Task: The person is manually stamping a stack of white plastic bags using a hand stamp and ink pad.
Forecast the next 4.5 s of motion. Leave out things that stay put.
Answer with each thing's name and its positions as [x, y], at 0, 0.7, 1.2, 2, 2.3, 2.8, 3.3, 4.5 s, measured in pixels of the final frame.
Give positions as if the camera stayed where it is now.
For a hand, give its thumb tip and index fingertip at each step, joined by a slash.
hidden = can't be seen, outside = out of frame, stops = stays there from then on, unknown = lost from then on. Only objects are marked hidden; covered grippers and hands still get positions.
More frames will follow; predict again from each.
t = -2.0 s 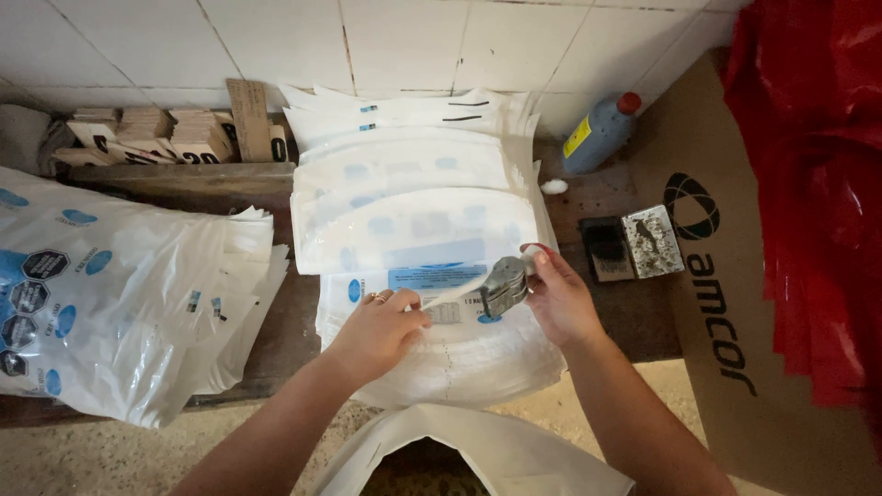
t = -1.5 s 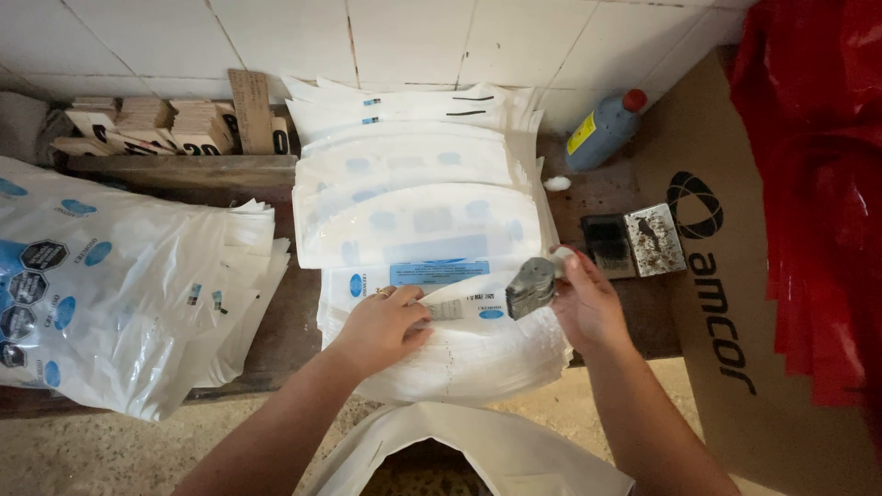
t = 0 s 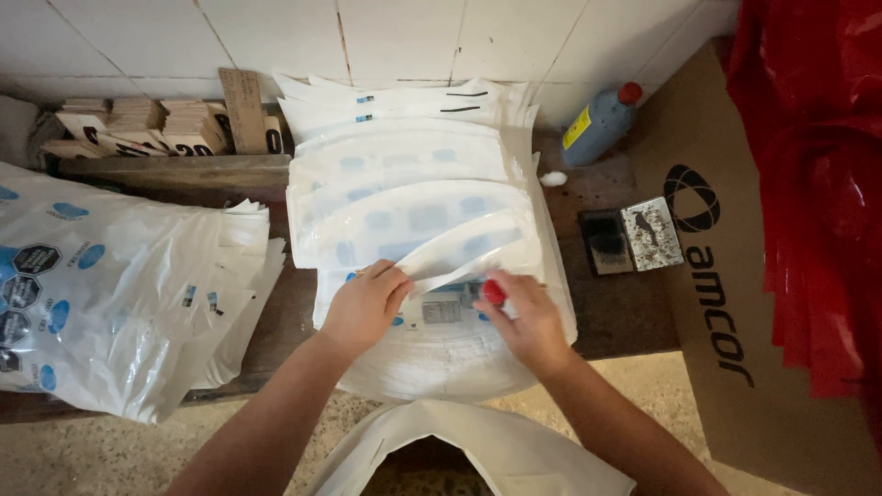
hand stamp with red knob: [487, 293] [581, 289] [536, 286] [553, 269] [578, 299] [529, 292] [488, 277] [622, 205]
left hand: [407, 289]/[405, 292] [399, 305]/[393, 310] [400, 229]/[394, 208] [395, 337]/[381, 322] [398, 301]/[385, 310] [424, 293]/[407, 291] [404, 346]/[410, 316] [357, 230]/[351, 221]
right hand: [476, 303]/[484, 278] [602, 284]/[613, 258] [555, 283]/[567, 257] [572, 268]/[588, 238] [591, 298]/[608, 265] [534, 302]/[557, 268] [482, 280]/[494, 252] [634, 201]/[654, 181]

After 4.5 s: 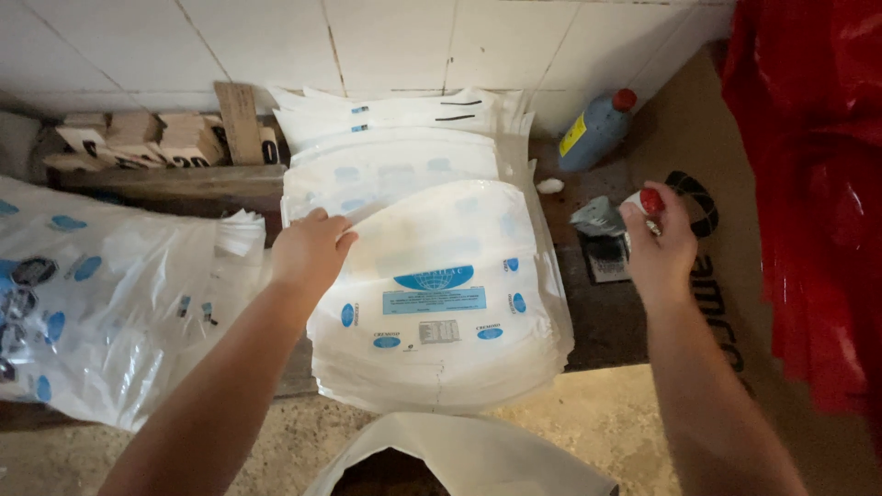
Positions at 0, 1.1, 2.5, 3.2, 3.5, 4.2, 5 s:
hand stamp with red knob: [616, 212] [558, 286] [510, 280] [587, 308] [579, 310] [471, 309] [621, 225]
left hand: [352, 239]/[346, 230] [388, 354]/[373, 338] [364, 352]/[363, 349] [384, 352]/[378, 338] [396, 340]/[386, 342] [386, 390]/[399, 348] [387, 342]/[369, 348]
right hand: [627, 208]/[647, 187] [570, 291]/[592, 258] [518, 286]/[536, 256] [606, 317]/[631, 283] [595, 315]/[621, 282] [469, 315]/[475, 285] [628, 224]/[643, 200]

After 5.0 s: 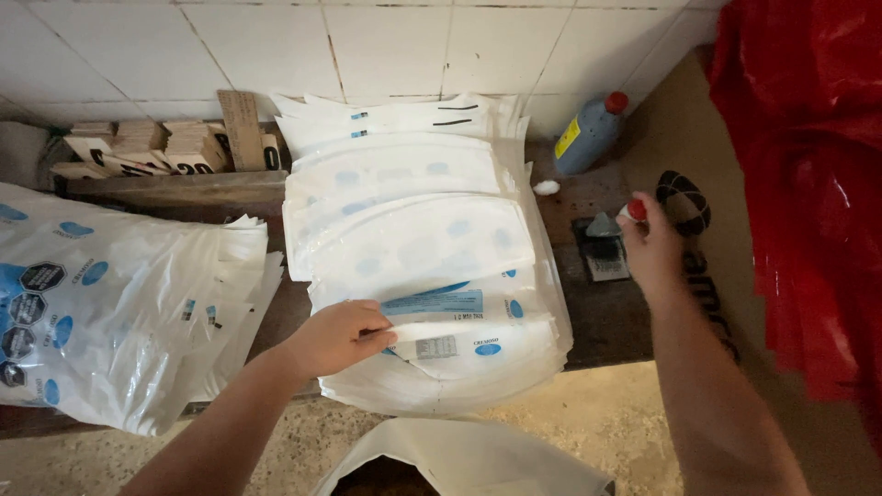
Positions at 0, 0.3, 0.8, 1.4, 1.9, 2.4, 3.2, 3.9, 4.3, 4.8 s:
hand stamp with red knob: [616, 222] [612, 224] [624, 244] [519, 303] [491, 310] [470, 313] [556, 308] [498, 288] [557, 295] [578, 302]
left hand: [389, 339]/[372, 346] [390, 351]/[387, 345] [406, 361]/[387, 345] [419, 344]/[424, 334] [414, 306]/[420, 268] [394, 381]/[410, 347] [384, 313]/[373, 325] [380, 367]/[394, 358] [390, 359]/[373, 345] [398, 339]/[394, 331]
right hand: [623, 221]/[638, 197] [610, 222]/[629, 199] [644, 250]/[665, 225] [524, 313]/[540, 274] [489, 317]/[501, 281] [468, 321]/[474, 289] [575, 314]/[591, 277] [501, 294]/[517, 261] [577, 298]/[594, 266] [595, 304]/[620, 270]

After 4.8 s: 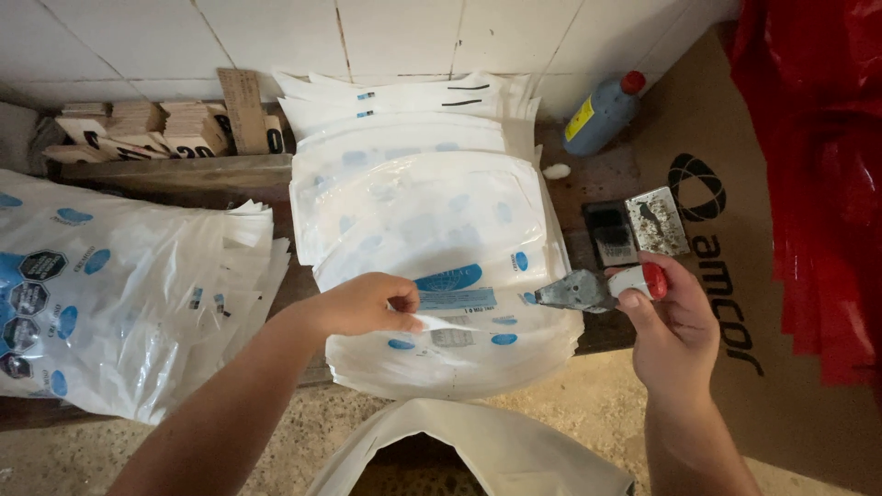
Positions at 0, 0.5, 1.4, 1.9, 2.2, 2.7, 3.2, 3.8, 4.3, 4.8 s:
hand stamp with red knob: [601, 288] [588, 286] [537, 273] [600, 281] [602, 285] [590, 288] [541, 286] [536, 249] [636, 210] [632, 206]
left hand: [414, 327]/[409, 318] [472, 355]/[486, 333] [399, 368]/[422, 339] [363, 349]/[375, 332] [381, 343]/[382, 340] [340, 225]/[335, 220] [472, 352]/[487, 315] [470, 361]/[485, 319] [388, 358]/[397, 333] [380, 340]/[384, 334]
right hand: [620, 290]/[645, 256] [609, 289]/[633, 254] [555, 272]/[567, 244] [623, 280]/[640, 253] [632, 283]/[646, 256] [617, 287]/[633, 255] [556, 292]/[576, 259] [546, 249]/[563, 220] [646, 208]/[654, 185] [640, 205]/[650, 180]

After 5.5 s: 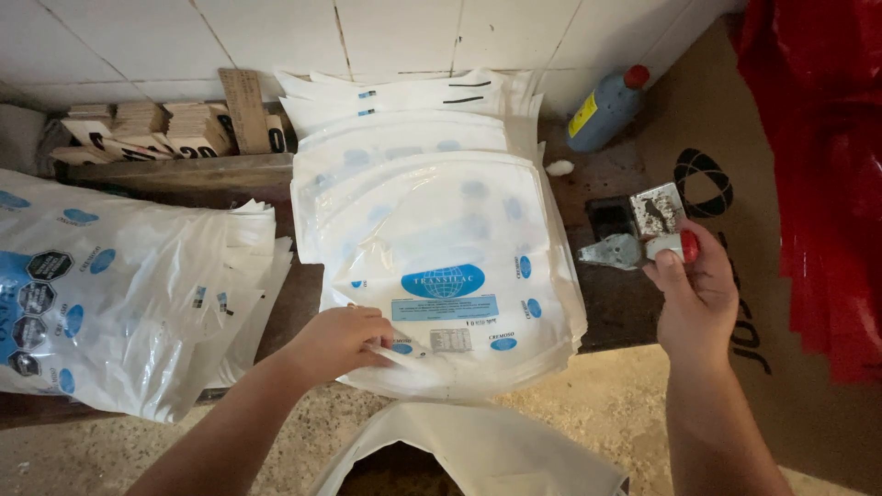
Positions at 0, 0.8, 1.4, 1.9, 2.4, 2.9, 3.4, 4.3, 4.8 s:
hand stamp with red knob: [637, 249] [619, 285] [578, 311] [480, 295] [548, 288] [619, 305] [576, 294] [557, 236] [638, 205]
left hand: [389, 363]/[384, 352] [410, 339]/[377, 348] [463, 377]/[487, 346] [449, 382]/[476, 321] [437, 369]/[445, 342] [438, 365]/[419, 359] [481, 346]/[496, 319] [481, 338]/[471, 280] [414, 374]/[435, 346]
right hand: [669, 255]/[685, 226] [652, 293]/[671, 261] [602, 316]/[628, 280] [479, 305]/[492, 272] [570, 294]/[595, 258] [645, 308]/[665, 277] [601, 301]/[618, 267] [569, 237]/[582, 206] [644, 202]/[654, 178]

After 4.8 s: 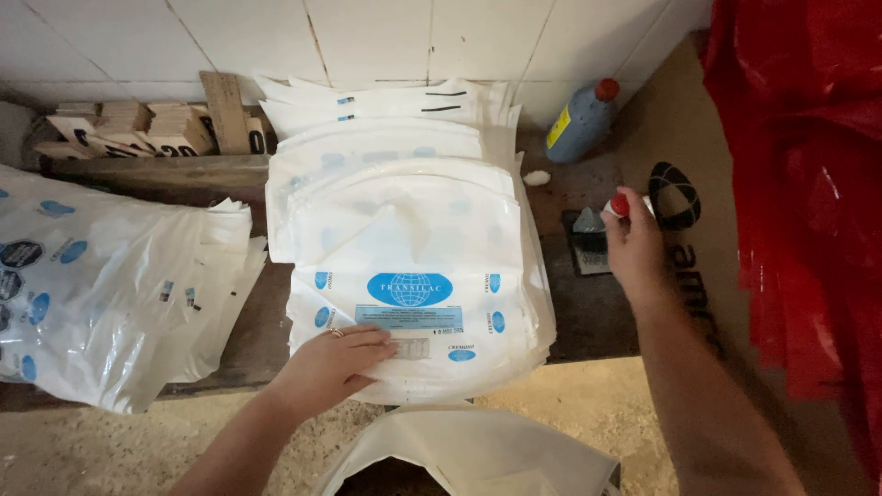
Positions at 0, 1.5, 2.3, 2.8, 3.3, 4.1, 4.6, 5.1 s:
hand stamp with red knob: [601, 216] [508, 279] [458, 305] [467, 279] [498, 309] [428, 295] [464, 270] [492, 285]
stack of white plastic bags: [411, 265] [402, 268] [392, 264] [393, 270] [394, 266] [332, 269] [323, 280] [394, 270]
left hand: [369, 376]/[392, 349] [357, 337]/[359, 320] [354, 248]/[346, 253] [345, 330]/[351, 329] [360, 340]/[371, 326] [344, 280]/[357, 255] [322, 394]/[319, 385] [373, 330]/[365, 318]
right hand: [606, 214]/[617, 190] [528, 280]/[544, 247] [457, 313]/[474, 276] [473, 276]/[493, 247] [519, 309]/[536, 281] [425, 306]/[439, 277] [486, 254]/[488, 245] [517, 274]/[526, 250]

